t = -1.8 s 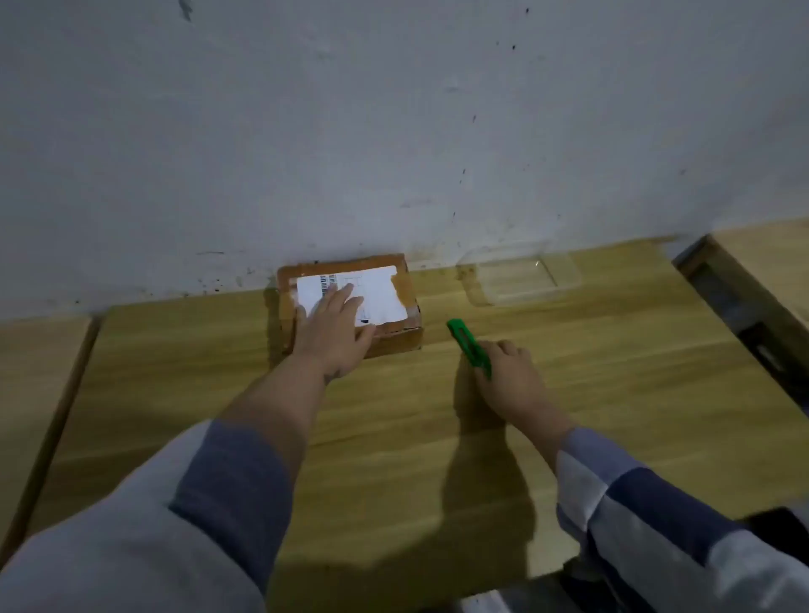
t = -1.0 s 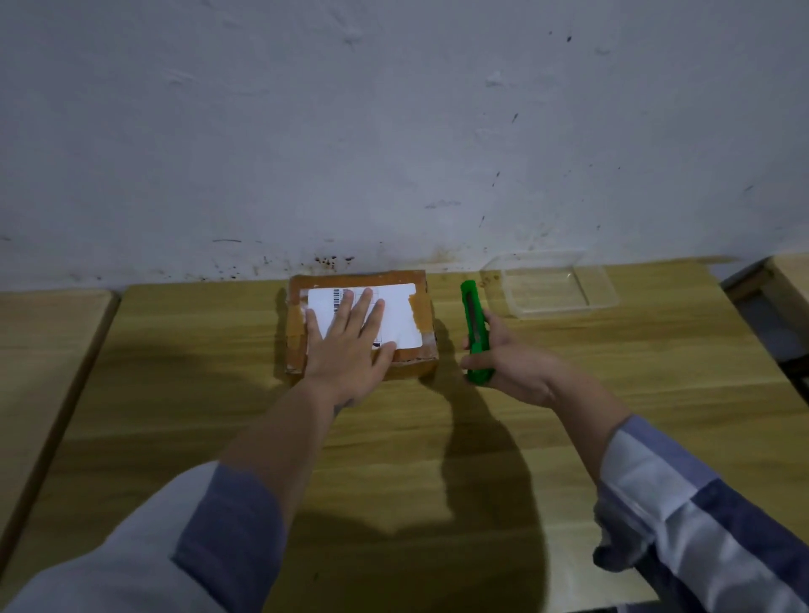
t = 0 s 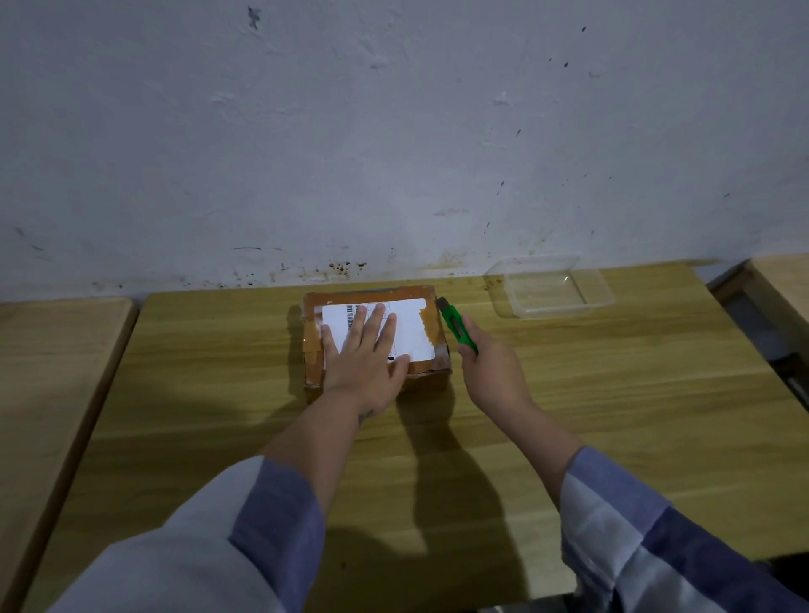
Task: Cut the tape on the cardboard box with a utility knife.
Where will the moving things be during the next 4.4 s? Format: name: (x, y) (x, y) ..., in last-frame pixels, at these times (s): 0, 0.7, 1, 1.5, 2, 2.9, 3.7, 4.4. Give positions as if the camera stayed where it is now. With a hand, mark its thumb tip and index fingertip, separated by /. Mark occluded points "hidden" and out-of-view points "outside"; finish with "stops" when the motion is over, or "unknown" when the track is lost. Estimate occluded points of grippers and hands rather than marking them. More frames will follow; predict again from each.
green utility knife: (458, 326) (455, 323) (456, 322) (451, 322) (449, 321) (454, 359) (450, 339) (447, 330)
right hand: (464, 341)/(467, 308) (463, 338)/(465, 306) (462, 336)/(466, 304) (455, 343)/(454, 308) (462, 349)/(453, 304) (471, 390)/(464, 335) (467, 366)/(459, 321) (463, 348)/(446, 326)

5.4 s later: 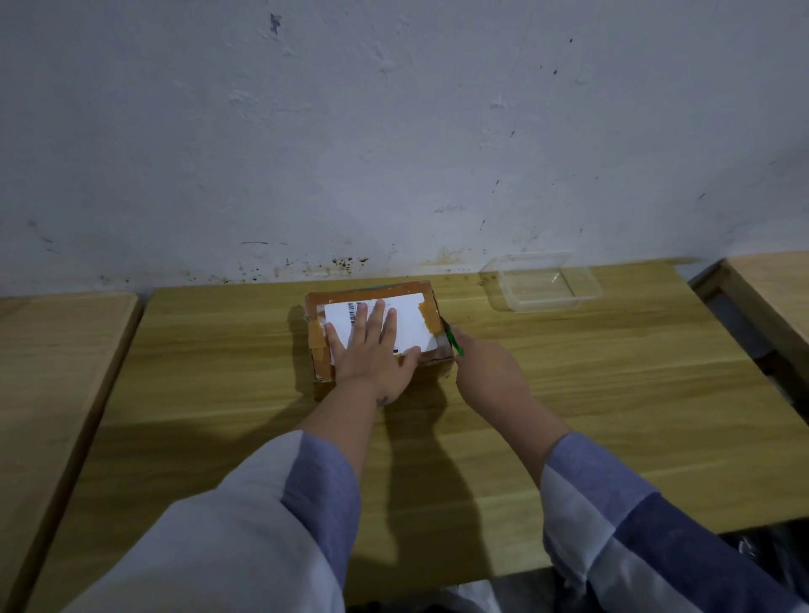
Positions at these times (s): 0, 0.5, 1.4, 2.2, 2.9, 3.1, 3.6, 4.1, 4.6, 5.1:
brown cardboard box with white label: (378, 332) (378, 334) (422, 357) (425, 352) (420, 356) stops
green utility knife: (451, 339) (478, 350) (464, 288) (493, 351) (485, 362) (481, 348) (479, 351) (485, 373) (487, 385) (497, 362)
left hand: (417, 342)/(391, 304) (417, 341)/(392, 304) (454, 357)/(444, 317) (454, 331)/(422, 296) (455, 339)/(419, 303) (455, 339)/(420, 302) (453, 338)/(418, 302) (454, 339)/(418, 303) (455, 341)/(418, 304) (449, 350)/(425, 310)
right hand: (468, 363)/(457, 318) (473, 354)/(481, 320) (466, 308)/(464, 264) (502, 372)/(497, 327) (481, 384)/(483, 330) (497, 388)/(492, 334) (499, 400)/(491, 340) (507, 426)/(498, 357) (506, 443)/(500, 375) (486, 385)/(506, 338)

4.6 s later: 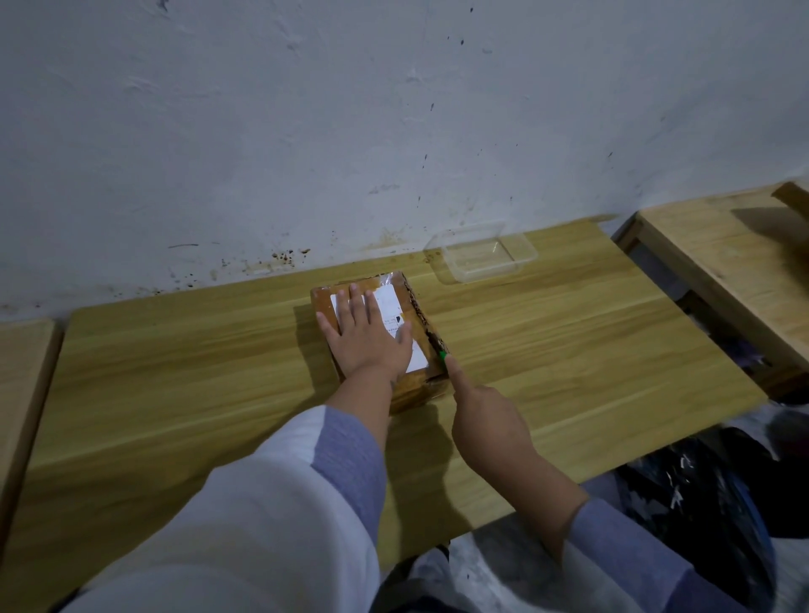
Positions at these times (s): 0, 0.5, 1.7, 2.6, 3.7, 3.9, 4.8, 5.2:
brown cardboard box with white label: (378, 340) (378, 340) (390, 322) (392, 323) (390, 328) (393, 330) stops
green utility knife: (441, 354) (449, 331) (471, 316) (479, 332) (467, 319) (470, 327) (476, 344) (480, 353)
left hand: (406, 318)/(366, 287) (402, 327)/(373, 292) (433, 327)/(394, 297) (455, 332)/(450, 300) (442, 343)/(449, 302) (449, 337)/(449, 303) (457, 335)/(451, 305) (459, 337)/(451, 306)
right hand: (467, 404)/(452, 342) (442, 355)/(454, 307) (450, 342)/(478, 297) (481, 345)/(485, 313) (465, 342)/(477, 305) (475, 356)/(482, 313) (485, 385)/(487, 329) (489, 378)/(488, 331)

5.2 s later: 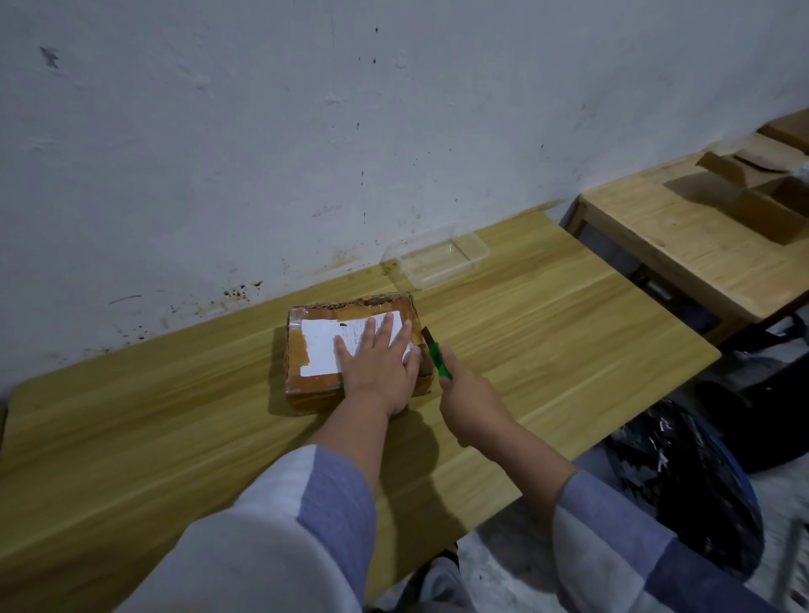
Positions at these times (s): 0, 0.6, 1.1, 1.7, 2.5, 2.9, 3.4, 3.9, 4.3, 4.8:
brown cardboard box with white label: (358, 351) (357, 352) (353, 350) (353, 349) (354, 350) (354, 351) (353, 351) (336, 366) (304, 380) (302, 371)
green utility knife: (437, 358) (444, 367) (444, 371) (432, 339) (427, 345) (432, 356) (445, 369) (465, 365) (437, 374) (415, 355)
left hand: (418, 344)/(407, 315) (418, 344)/(409, 316) (413, 345)/(405, 315) (412, 344)/(404, 315) (412, 345)/(403, 313) (413, 343)/(403, 314) (413, 344)/(403, 315) (401, 360)/(391, 328) (370, 376)/(365, 342) (358, 357)/(341, 324)
right hand: (449, 381)/(442, 335) (460, 394)/(449, 345) (460, 399)/(447, 349) (442, 360)/(437, 318) (445, 377)/(433, 322) (449, 383)/(436, 334) (455, 385)/(442, 341) (464, 353)/(451, 376) (417, 382)/(428, 362) (406, 347)/(407, 333)

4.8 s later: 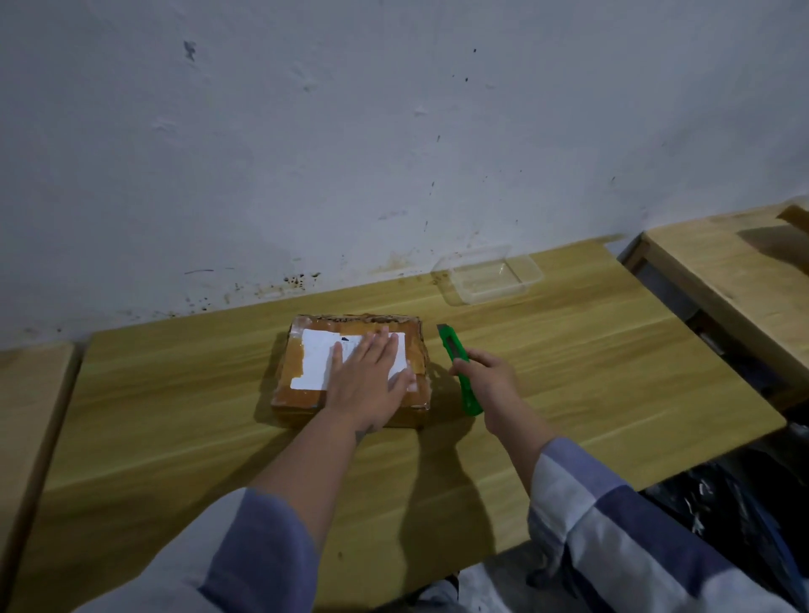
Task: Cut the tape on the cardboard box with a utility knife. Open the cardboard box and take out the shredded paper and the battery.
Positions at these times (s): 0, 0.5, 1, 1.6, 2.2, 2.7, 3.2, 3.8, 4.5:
brown cardboard box with white label: (353, 367) (353, 361) (352, 359) (342, 366) (303, 385) (324, 378) (314, 388) (313, 361) (323, 372)
green utility knife: (460, 369) (437, 322) (441, 314) stops
left hand: (408, 362)/(395, 327) (404, 351)/(385, 315) (403, 350)/(385, 314) (351, 356)/(336, 325) (288, 407)/(265, 369) (309, 385)/(294, 345) (283, 420)/(253, 366) (235, 299)/(195, 254) (261, 340)/(249, 317)
right hand: (456, 360)/(457, 346) (448, 331)/(450, 309) (409, 297)/(403, 294) (402, 375)/(404, 341) (348, 343)/(336, 334) (370, 408)/(365, 367) (372, 381)/(376, 385) (351, 255)/(344, 217) (365, 325)/(365, 300)

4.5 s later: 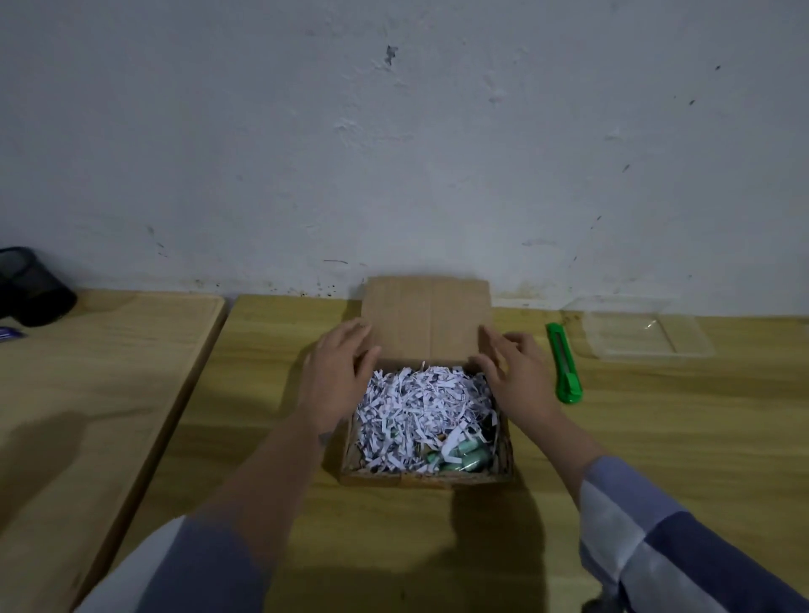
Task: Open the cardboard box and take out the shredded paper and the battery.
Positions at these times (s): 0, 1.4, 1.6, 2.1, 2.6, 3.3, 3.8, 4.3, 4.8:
bunch of shredded paper with green batteries: (426, 420) (431, 382) (485, 356) (654, 454) (652, 455) (694, 450) stops
few small white paper scraps: hidden hidden hidden (418, 403) (418, 403) (418, 403) (418, 403) (381, 430) (475, 374)
left hand: (377, 345)/(371, 318) (424, 422)/(434, 366) (482, 402)/(493, 339) (682, 493)/(678, 415) (688, 504)/(682, 409) (446, 428)/(441, 384) (364, 410)/(349, 357) (354, 415)/(344, 367) (349, 410)/(344, 365)
right hand: (481, 355)/(486, 328) (436, 407)/(437, 354) (509, 396)/(503, 335) (722, 498)/(697, 417) (752, 512)/(713, 410) (522, 405)/(489, 378) (435, 408)/(426, 382) (378, 439)/(375, 422) (486, 384)/(484, 379)

